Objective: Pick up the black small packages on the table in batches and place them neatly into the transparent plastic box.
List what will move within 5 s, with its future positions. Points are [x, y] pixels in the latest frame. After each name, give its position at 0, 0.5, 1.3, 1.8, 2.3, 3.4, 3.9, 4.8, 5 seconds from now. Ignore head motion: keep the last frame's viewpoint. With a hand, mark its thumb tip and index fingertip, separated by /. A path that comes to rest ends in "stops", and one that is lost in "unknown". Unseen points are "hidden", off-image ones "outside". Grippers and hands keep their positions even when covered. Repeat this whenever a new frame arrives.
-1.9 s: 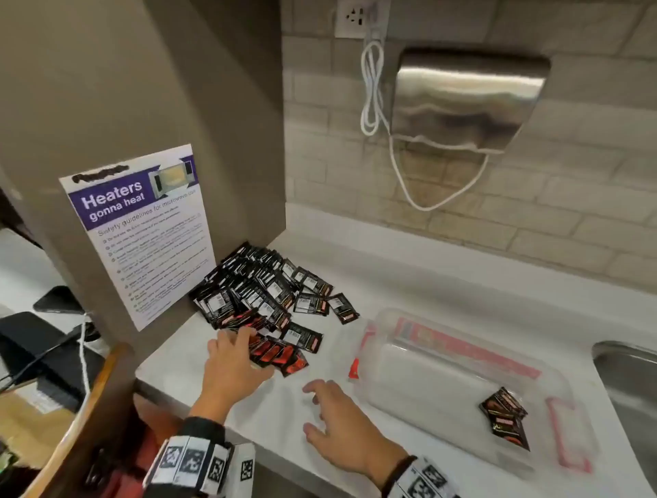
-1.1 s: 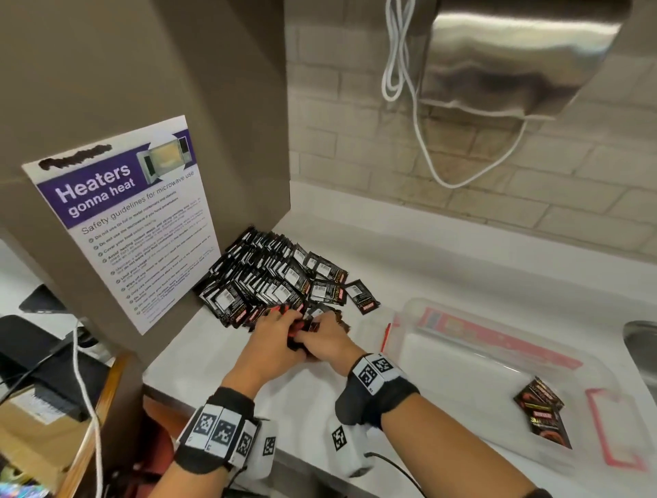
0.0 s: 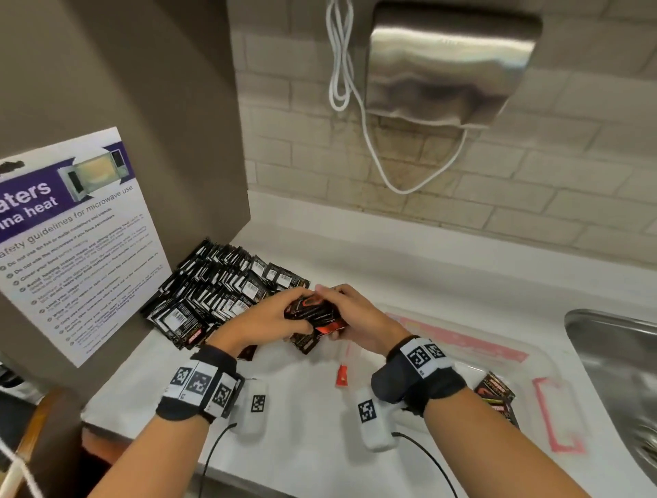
stack of black coffee sachets: [320, 315] [360, 300] [383, 286] [386, 280] [395, 295] [393, 355] [381, 363] [376, 359] [385, 362]
stack of black coffee sachets: [305, 308] [344, 285] [364, 266] [363, 247] [380, 258] [378, 294] stops
left hand: [310, 329]/[320, 300] [343, 304]/[355, 290] [366, 287]/[379, 271] [369, 268]/[377, 258] [381, 283]/[396, 256] [378, 312]/[384, 290] stops
right hand: [315, 286]/[316, 301] [372, 286]/[360, 288] [385, 266]/[368, 275] [390, 273]/[372, 271] [393, 292]/[369, 273] [398, 358]/[389, 350] [372, 355]/[377, 359] [374, 367]/[384, 380] [367, 375]/[371, 390]

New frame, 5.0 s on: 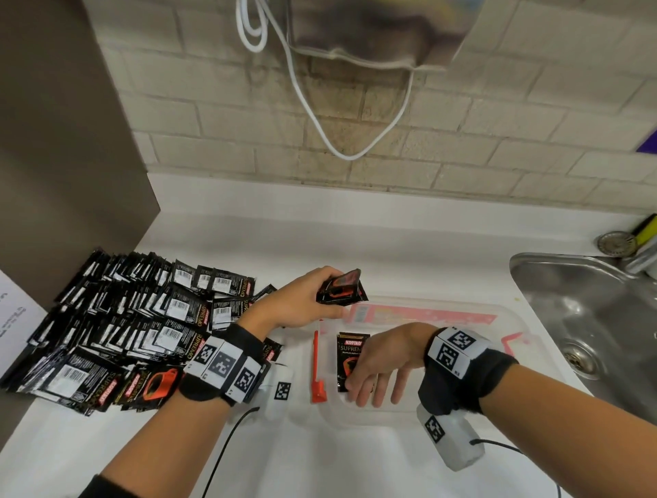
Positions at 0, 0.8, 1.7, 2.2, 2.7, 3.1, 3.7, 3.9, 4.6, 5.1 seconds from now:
stack of black coffee sachets: [342, 289] [368, 284] [401, 317] [430, 356] [432, 361] [414, 368] [396, 361] [396, 364] [389, 363] [385, 361]
left hand: [345, 308]/[347, 279] [358, 306]/[375, 271] [401, 330]/[402, 310] [399, 369]/[418, 321] [367, 360]/[382, 339] [358, 387]/[371, 336] [354, 368]/[369, 330] [366, 379]/[374, 325] [360, 379]/[373, 315] [359, 377]/[372, 316]
right hand: [347, 386]/[352, 397] [398, 313]/[380, 319] [423, 290]/[403, 295] [410, 348]/[394, 344] [430, 364]/[426, 353] [409, 368]/[406, 361] [393, 349]/[404, 348] [401, 352]/[409, 352] [391, 393]/[396, 331] [391, 384]/[380, 330]

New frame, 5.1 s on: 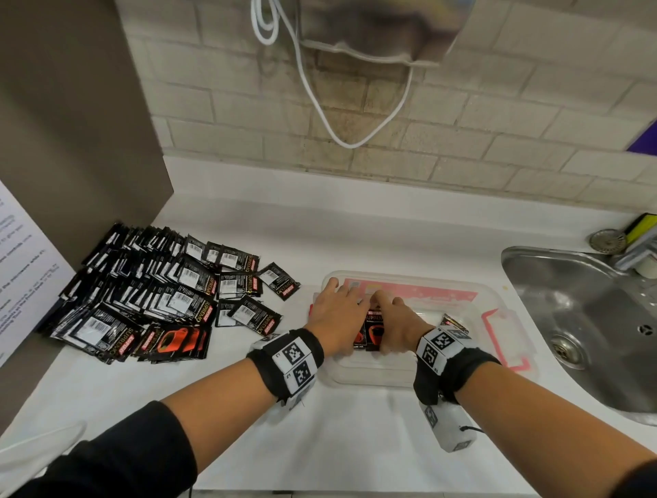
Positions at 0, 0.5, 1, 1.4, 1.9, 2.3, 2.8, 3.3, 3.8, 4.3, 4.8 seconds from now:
stack of black coffee sachets: [374, 330] [379, 351] stops
few black coffee sachets: [254, 316] [254, 316] [254, 316] [237, 314] [235, 306] [353, 273] [389, 321] [379, 318] [379, 326] stops
small bunch of black sachets: hidden hidden hidden [168, 331] [185, 320] [207, 299] [257, 269] [380, 357] [369, 331] [372, 326] [370, 312]
left hand: [351, 346]/[366, 293] [376, 335]/[372, 294] [215, 316]/[202, 303] [185, 358]/[188, 320] [193, 339]/[188, 310] [210, 313]/[204, 295] [245, 270]/[258, 250] [358, 347]/[367, 355] [358, 350]/[360, 370] [367, 344]/[368, 335] [374, 351]/[378, 318]
right hand: [379, 352]/[373, 306] [390, 315]/[388, 290] [256, 321]/[259, 291] [244, 337]/[251, 307] [251, 313]/[247, 301] [354, 265]/[358, 270] [400, 332]/[399, 316] [385, 327]/[392, 311] [390, 338]/[390, 323] [386, 337]/[377, 308] [386, 342]/[377, 308]

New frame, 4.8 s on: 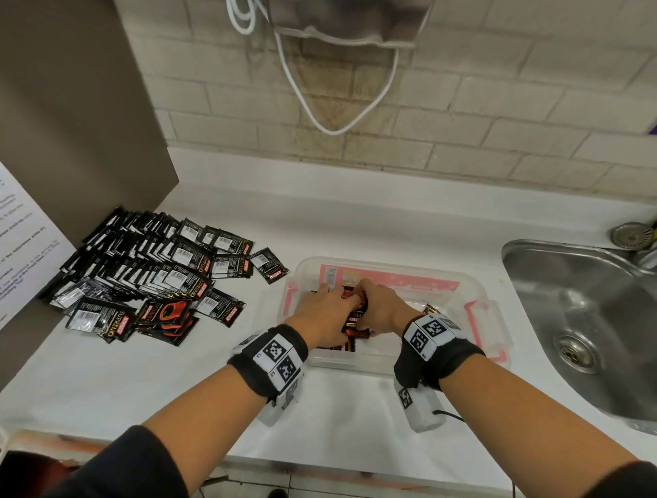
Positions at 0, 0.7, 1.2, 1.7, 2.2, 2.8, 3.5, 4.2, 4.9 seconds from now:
small bunch of black sachets: [346, 298] [335, 319] [331, 319] [332, 319] [323, 310] [328, 319] [315, 309] [298, 306] [298, 306]
bundle of black and red sachets: [166, 318] [166, 318] [166, 318] [166, 318] [166, 318] [166, 318] [166, 318] [174, 321] [181, 320]
left hand: [346, 336]/[354, 304] [326, 326]/[334, 296] [320, 329]/[328, 295] [322, 328]/[334, 273] [321, 318]/[322, 286] [316, 318]/[331, 293] [332, 308]/[325, 281] [164, 301]/[134, 295] [181, 331]/[165, 315]
right hand: [360, 327]/[356, 295] [349, 337]/[352, 287] [343, 336]/[344, 289] [347, 338]/[344, 291] [353, 335]/[348, 290] [348, 332]/[345, 290] [354, 333]/[351, 286] [189, 320]/[203, 308] [173, 335]/[203, 307]

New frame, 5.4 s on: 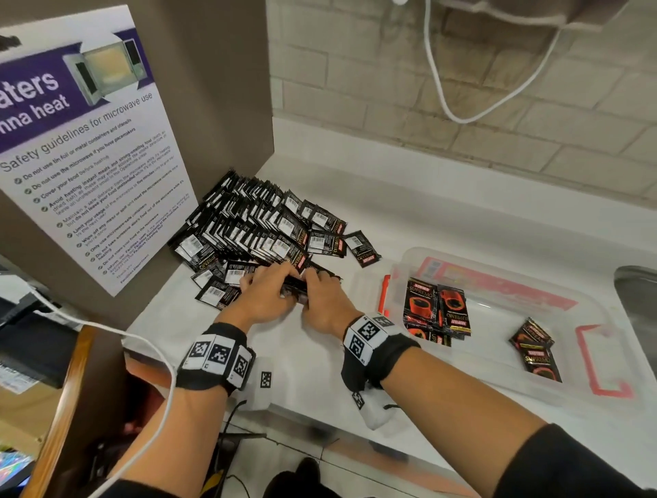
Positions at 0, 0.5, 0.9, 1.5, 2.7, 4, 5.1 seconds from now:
bundle of black and red sachets: [296, 285] [327, 241] [453, 296] [443, 343] [430, 346] [430, 346] [443, 349]
left hand: [290, 298]/[300, 284] [316, 248]/[325, 230] [448, 302]/[452, 275] [440, 345]/[438, 330] [436, 324]/[449, 308] [439, 324]/[445, 307] [440, 341]/[469, 354]
right hand: [306, 305]/[304, 280] [337, 249]/[335, 229] [459, 297]/[459, 284] [445, 352]/[462, 338] [465, 350]/[464, 313] [455, 317]/[470, 302] [472, 315]/[457, 302]

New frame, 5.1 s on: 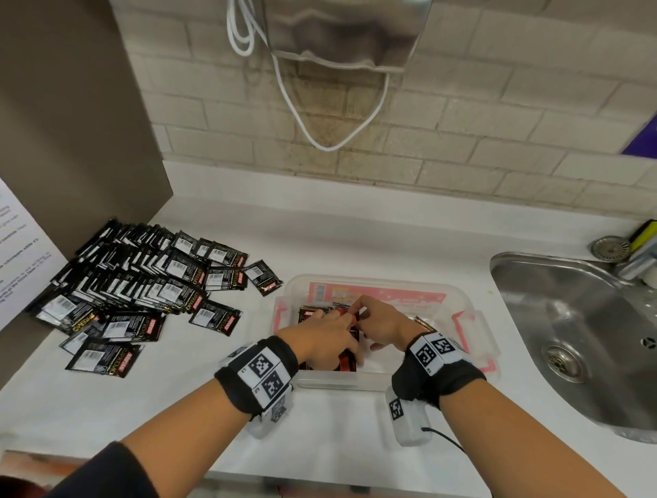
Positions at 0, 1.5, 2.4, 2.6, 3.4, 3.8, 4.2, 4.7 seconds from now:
handful of black barcode sachets: [62, 309] [62, 309] [69, 308] [66, 310] [96, 246] [206, 206] [324, 236] [387, 274]
handful of black and red sachets: [131, 327] hidden [121, 329] [125, 328] [171, 264] [246, 229] [343, 257] [396, 291]
left hand: [333, 355]/[363, 361] [173, 275]/[192, 266] [84, 315]/[59, 325] [80, 313]/[57, 317] [112, 249]/[67, 234] [216, 191]/[216, 188] [348, 226]/[340, 220] [394, 249]/[399, 263]
right hand: [363, 323]/[350, 313] [222, 290]/[218, 286] [146, 340]/[131, 313] [151, 338]/[140, 320] [188, 262]/[190, 256] [268, 240]/[267, 229] [347, 263]/[342, 252] [392, 291]/[391, 283]

